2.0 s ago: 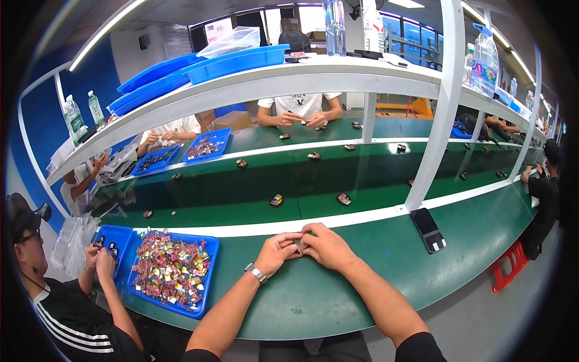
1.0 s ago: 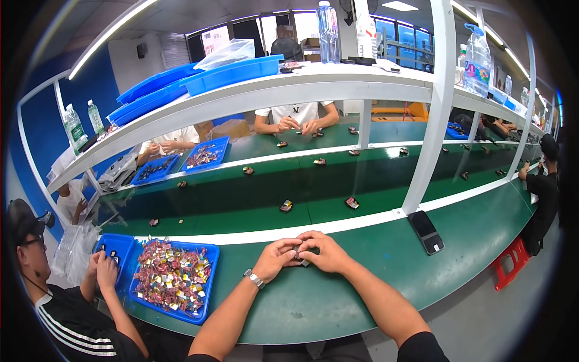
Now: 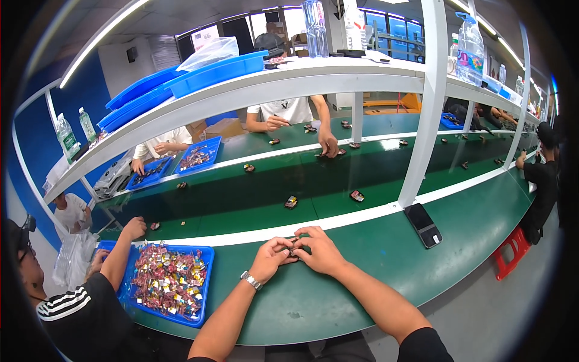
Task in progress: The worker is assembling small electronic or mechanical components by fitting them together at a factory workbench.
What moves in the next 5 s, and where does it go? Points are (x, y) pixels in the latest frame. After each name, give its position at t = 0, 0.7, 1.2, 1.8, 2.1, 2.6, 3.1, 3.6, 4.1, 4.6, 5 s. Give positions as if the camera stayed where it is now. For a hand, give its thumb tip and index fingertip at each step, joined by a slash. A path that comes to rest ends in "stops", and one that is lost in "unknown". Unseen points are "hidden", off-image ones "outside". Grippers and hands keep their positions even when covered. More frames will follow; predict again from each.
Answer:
small black housing with red circuit board: (293, 249) (298, 245) (301, 244) (301, 244) (298, 240) (288, 246) (289, 247) (283, 244) (285, 215) stops
small black housing with red circuit board: (291, 202) (291, 202) (291, 202) (291, 202) (291, 202) (291, 202) (291, 202) (291, 202) (291, 202) (344, 195) (320, 224)
left hand: (287, 252)/(292, 246) (285, 250)/(289, 239) (284, 250)/(288, 239) (285, 249)/(288, 239) (284, 247)/(287, 236) (285, 247)/(288, 236) (287, 248)/(291, 237) (283, 245)/(284, 232) (277, 243)/(278, 234) (283, 245)/(288, 240) (288, 243)/(289, 230)
right hand: (297, 252)/(296, 248) (291, 253)/(290, 249) (290, 253)/(287, 248) (291, 251)/(288, 247) (293, 250)/(289, 244) (295, 250)/(293, 246) (296, 250)/(293, 243) (287, 253)/(286, 242) (301, 204)/(303, 194) (346, 196)/(341, 191) (323, 218)/(327, 214)

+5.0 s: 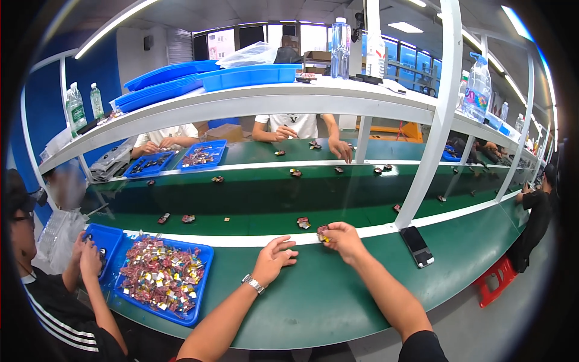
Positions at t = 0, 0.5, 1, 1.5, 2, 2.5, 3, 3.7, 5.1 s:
small black housing with red circuit board: (324, 235) (300, 251) (304, 255) (307, 259) (309, 261) (316, 261) (314, 254) (311, 252) (308, 249)
left hand: (288, 252)/(290, 239) (290, 256)/(294, 239) (289, 261)/(293, 246) (291, 264)/(296, 249) (291, 265)/(296, 252) (290, 264)/(297, 255) (287, 260)/(292, 251) (286, 260)/(290, 251) (285, 255)/(289, 247)
right hand: (323, 231)/(327, 227) (300, 251)/(302, 240) (300, 259)/(298, 256) (300, 263)/(298, 262) (298, 265)/(296, 262) (300, 267)/(298, 265) (294, 265)/(292, 260) (294, 264)/(290, 259) (294, 262)/(289, 255)

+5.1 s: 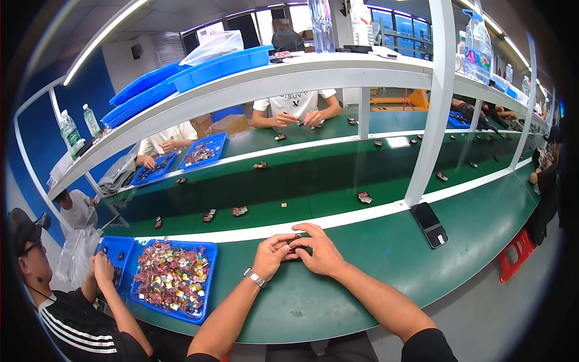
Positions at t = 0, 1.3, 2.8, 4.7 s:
small black housing with red circuit board: (295, 244) (298, 249) (288, 243) (367, 193)
small black housing with red circuit board: (240, 211) (240, 211) (240, 211) (271, 252)

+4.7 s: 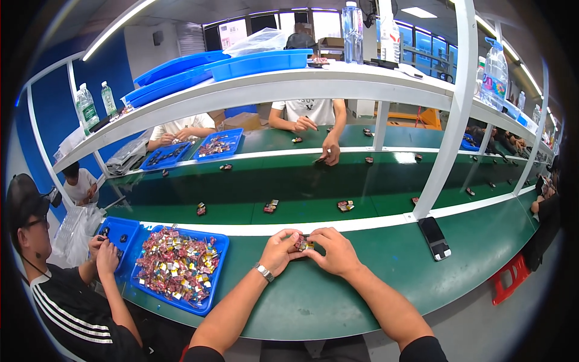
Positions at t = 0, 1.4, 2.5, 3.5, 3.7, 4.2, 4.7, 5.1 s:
small black housing with red circuit board: (303, 243) (314, 243) (317, 251) (316, 243) (314, 241) (318, 239) (315, 240) (311, 239)
left hand: (296, 235)/(301, 232) (307, 245)/(310, 236) (306, 249)/(311, 239) (299, 245)/(305, 239) (297, 244)/(302, 236) unknown

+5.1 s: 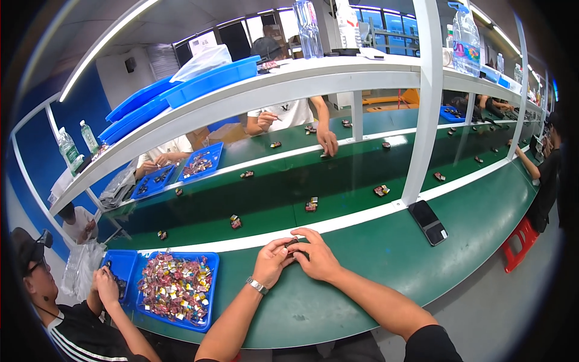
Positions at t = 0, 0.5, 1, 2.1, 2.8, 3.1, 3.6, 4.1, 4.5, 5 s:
small black housing with red circuit board: (291, 246) (279, 252) (282, 253) (274, 253) (272, 238) (286, 222) stops
small black housing with red circuit board: (311, 205) (311, 205) (311, 205) (311, 205) (311, 205) (311, 205) (300, 218) (258, 280) (271, 267) (274, 264)
left hand: (287, 248)/(289, 239) (286, 247)/(290, 238) (287, 248)/(291, 239) (289, 248)/(292, 240) (283, 241)/(280, 229) (284, 244)/(285, 234) (277, 241)/(282, 236) (290, 248)/(297, 239) (291, 250)/(295, 239) (293, 252)/(297, 242)
right hand: (296, 255)/(291, 249) (298, 253)/(296, 248) (298, 253)/(296, 247) (298, 252)/(296, 246) (294, 235)/(292, 223) (309, 207)/(316, 192) (330, 215)/(335, 198) (305, 251)/(298, 235) (299, 251)/(297, 244) (303, 256)/(302, 251)

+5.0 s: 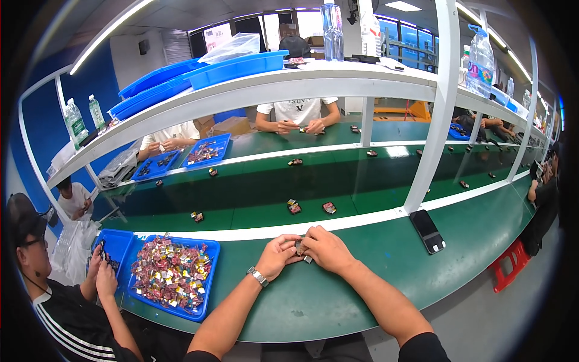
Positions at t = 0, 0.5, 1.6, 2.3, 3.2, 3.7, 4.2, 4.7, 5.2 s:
small black housing with red circuit board: (301, 249) (303, 249) (306, 250) (304, 250) (303, 249) (298, 246) (299, 246) (299, 228) (305, 211)
left hand: (296, 248)/(300, 238) (296, 249)/(302, 238) (295, 248)/(299, 239) (293, 247)/(298, 240) (292, 246)/(296, 237) (295, 245)/(297, 238) (297, 247)/(299, 239) (286, 238)/(281, 224) (290, 243)/(293, 235)
right hand: (306, 252)/(306, 248) (306, 253)/(306, 251) (300, 254)/(301, 250) (300, 253)/(298, 248) (301, 250)/(298, 244) (303, 250)/(301, 244) (303, 249)/(302, 245) (299, 229)/(300, 221) (349, 202)/(362, 191)

